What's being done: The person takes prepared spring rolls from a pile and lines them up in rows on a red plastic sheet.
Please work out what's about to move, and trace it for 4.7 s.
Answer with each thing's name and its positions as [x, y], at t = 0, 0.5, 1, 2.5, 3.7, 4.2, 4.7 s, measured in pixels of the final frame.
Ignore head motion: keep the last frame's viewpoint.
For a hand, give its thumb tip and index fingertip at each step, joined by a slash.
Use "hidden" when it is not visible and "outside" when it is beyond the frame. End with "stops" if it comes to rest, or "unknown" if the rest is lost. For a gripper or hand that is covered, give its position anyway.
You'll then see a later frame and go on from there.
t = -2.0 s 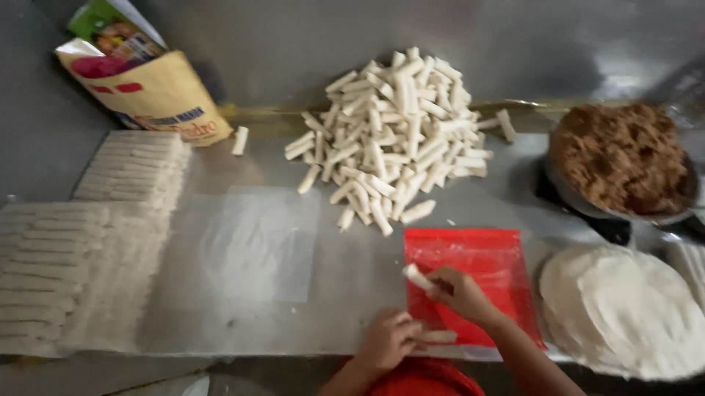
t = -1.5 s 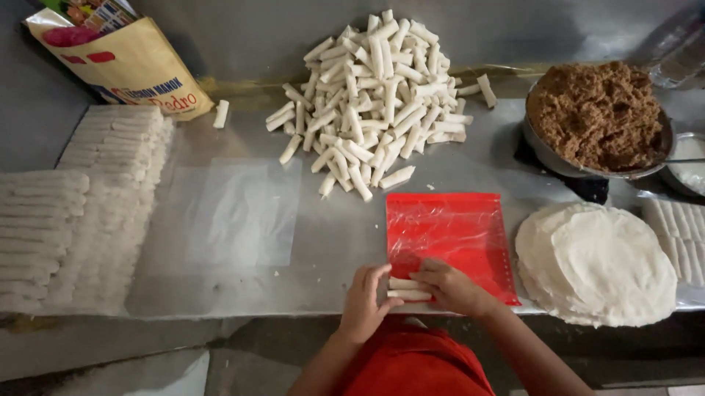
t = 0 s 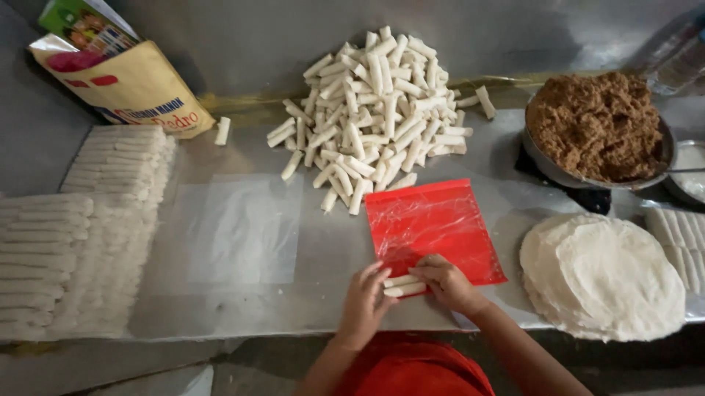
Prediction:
white spring roll: hidden [359, 170] [386, 223] [404, 283] stops
white spring roll: hidden hidden hidden [354, 140] [398, 214] [394, 240] [402, 266]
left hand: [396, 295]/[389, 270] [400, 301]/[400, 278] [395, 295]/[397, 276] [402, 297]/[398, 266] [421, 297]/[398, 267] [422, 295]/[400, 264] [418, 308]/[397, 263]
right hand: [420, 276]/[408, 271] [367, 203]/[344, 192] [387, 222]/[381, 220] [350, 167]/[347, 153] [408, 213]/[398, 214] [402, 239]/[395, 235] [407, 251]/[404, 259]

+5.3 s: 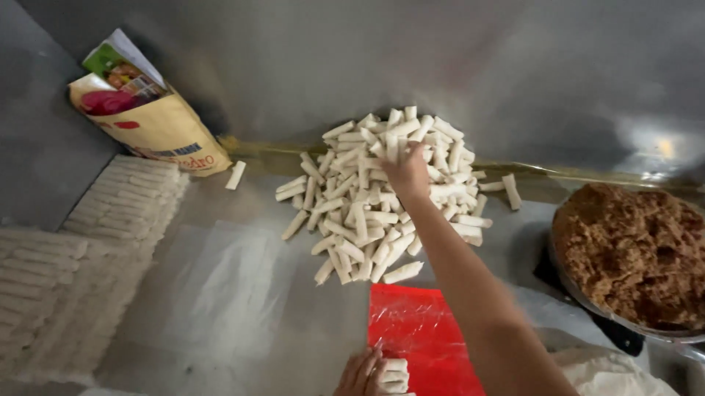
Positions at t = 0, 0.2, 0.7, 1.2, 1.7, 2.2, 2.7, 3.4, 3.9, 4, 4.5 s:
white spring roll: hidden hidden hidden [395, 198] [415, 336] outside [386, 391] stops
white spring roll: hidden hidden hidden hidden hidden hidden hidden [428, 262] [388, 333] [387, 342] [391, 358]
left hand: [393, 386]/[383, 359] [415, 393]/[381, 359] outside/[384, 359] outside/[382, 359] outside/[381, 361] outside/[388, 363] outside/[382, 351] outside/[384, 343] outside/[392, 348] outside/[394, 352] outside/[393, 343]
right hand: [381, 158]/[410, 145] [400, 177]/[417, 157] [433, 227]/[443, 245] [418, 191]/[409, 195] [424, 295]/[417, 269] [368, 349]/[384, 358] [432, 218]/[415, 206] [438, 268]/[427, 260] [390, 331]/[394, 334] [389, 336]/[392, 342] [443, 234]/[420, 212]

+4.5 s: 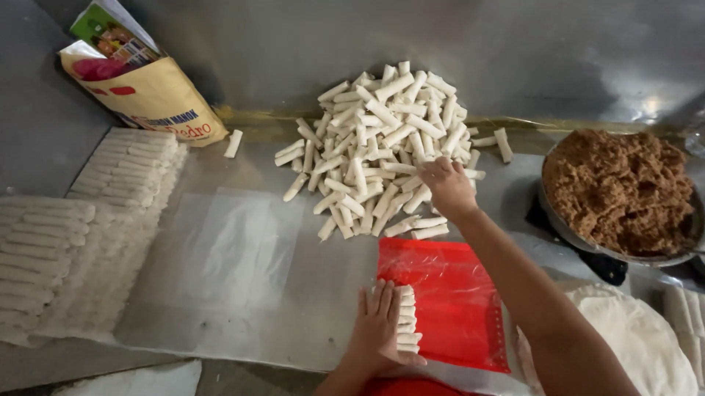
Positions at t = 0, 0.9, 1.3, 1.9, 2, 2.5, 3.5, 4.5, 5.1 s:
white spring roll: [416, 179] [402, 288] [399, 288] [398, 290] [397, 289] [398, 298] stops
white spring roll: hidden hidden [424, 236] [432, 271] [432, 271] [428, 274] hidden hidden hidden
white spring roll: hidden hidden hidden hidden hidden hidden [386, 202] [414, 261] [409, 266]
left hand: [427, 364]/[397, 288] [414, 317]/[398, 280] [382, 292]/[379, 291] [378, 292]/[383, 288] [378, 288]/[384, 280] [419, 337]/[402, 291] [418, 347]/[401, 291] [411, 285]/[403, 286] [372, 288]/[370, 271]
right hand: [440, 187]/[417, 167] [431, 211]/[418, 211] [419, 237]/[418, 228] [408, 292]/[410, 290] [409, 293]/[410, 289] [430, 288]/[432, 270] [401, 207]/[378, 195] [424, 280]/[413, 279] [407, 270]/[404, 263]

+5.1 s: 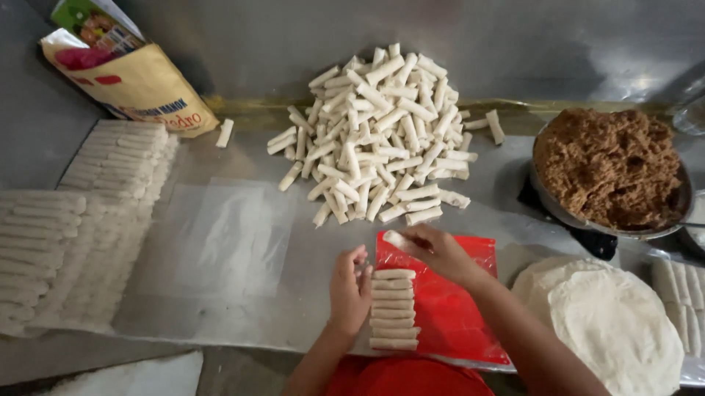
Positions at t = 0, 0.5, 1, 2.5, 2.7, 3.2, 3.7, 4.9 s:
white spring roll: [403, 243] [396, 268] [394, 268] hidden hidden hidden hidden hidden
left hand: [368, 266]/[365, 249] [394, 287]/[392, 259] [403, 293]/[396, 262] [407, 287]/[397, 254] [410, 288]/[395, 255] stops
right hand: [402, 246]/[399, 241] [392, 266]/[397, 269] [410, 165]/[413, 153] [404, 248]/[398, 250] [403, 223]/[383, 207] [407, 199]/[394, 194] [412, 182]/[407, 154] [347, 169]/[358, 164]

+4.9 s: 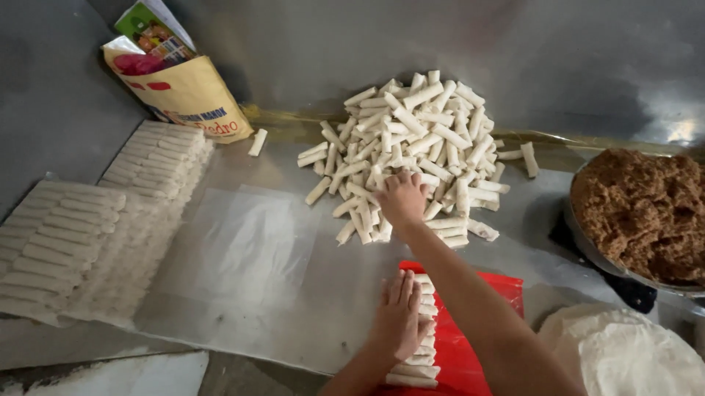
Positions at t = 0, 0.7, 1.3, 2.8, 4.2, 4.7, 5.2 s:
white spring roll: hidden [440, 228] [422, 265] [420, 268] [423, 273] [421, 262] [421, 262]
left hand: [434, 321]/[418, 282] [426, 305]/[416, 274] [431, 305]/[416, 281] [434, 302]/[421, 278] [387, 285]/[390, 249] [391, 301]/[388, 262] [390, 341]/[387, 294]
right hand: [376, 190]/[387, 186] [446, 238]/[431, 223] [431, 268]/[428, 266] [419, 262]/[430, 277] [459, 298]/[456, 265] [468, 302]/[464, 268] [450, 318]/[448, 294]

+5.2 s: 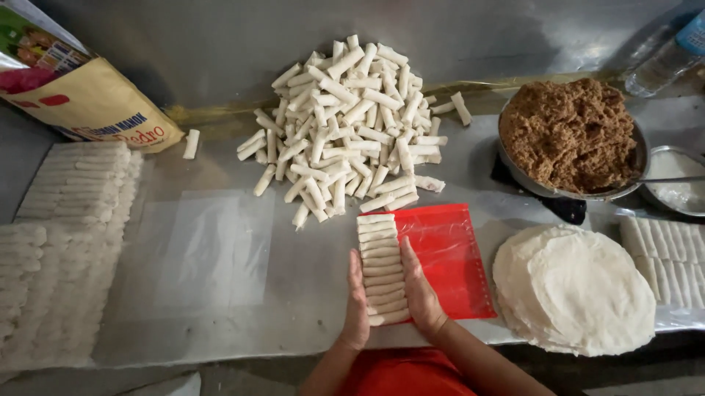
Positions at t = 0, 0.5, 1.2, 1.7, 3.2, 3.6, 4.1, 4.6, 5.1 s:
red plastic sheet: [422, 264] [422, 264] [422, 264] [422, 264] [422, 264] [407, 256] stops
white spring roll: hidden hidden hidden hidden hidden [418, 284] [417, 305] stops
white spring roll: hidden hidden hidden [402, 199] [405, 193] [418, 231] [420, 235] [419, 239] [419, 296]
white spring roll: hidden hidden hidden hidden [407, 181] [418, 219] [424, 223] stops
left hand: [357, 294]/[349, 255] [349, 295]/[342, 255] [349, 290]/[343, 255] [351, 288]/[343, 255] [418, 320]/[403, 264] [399, 318]/[388, 265] [397, 320]/[389, 274] [393, 319]/[398, 310] [395, 315]/[387, 280]
right hand: [410, 262]/[407, 241] [409, 311]/[400, 304] [397, 294]/[391, 277] [389, 276]/[386, 255] [410, 194]/[406, 167] [425, 226]/[410, 212] [422, 310]/[418, 297] [444, 241]/[426, 238] [424, 290]/[423, 293]

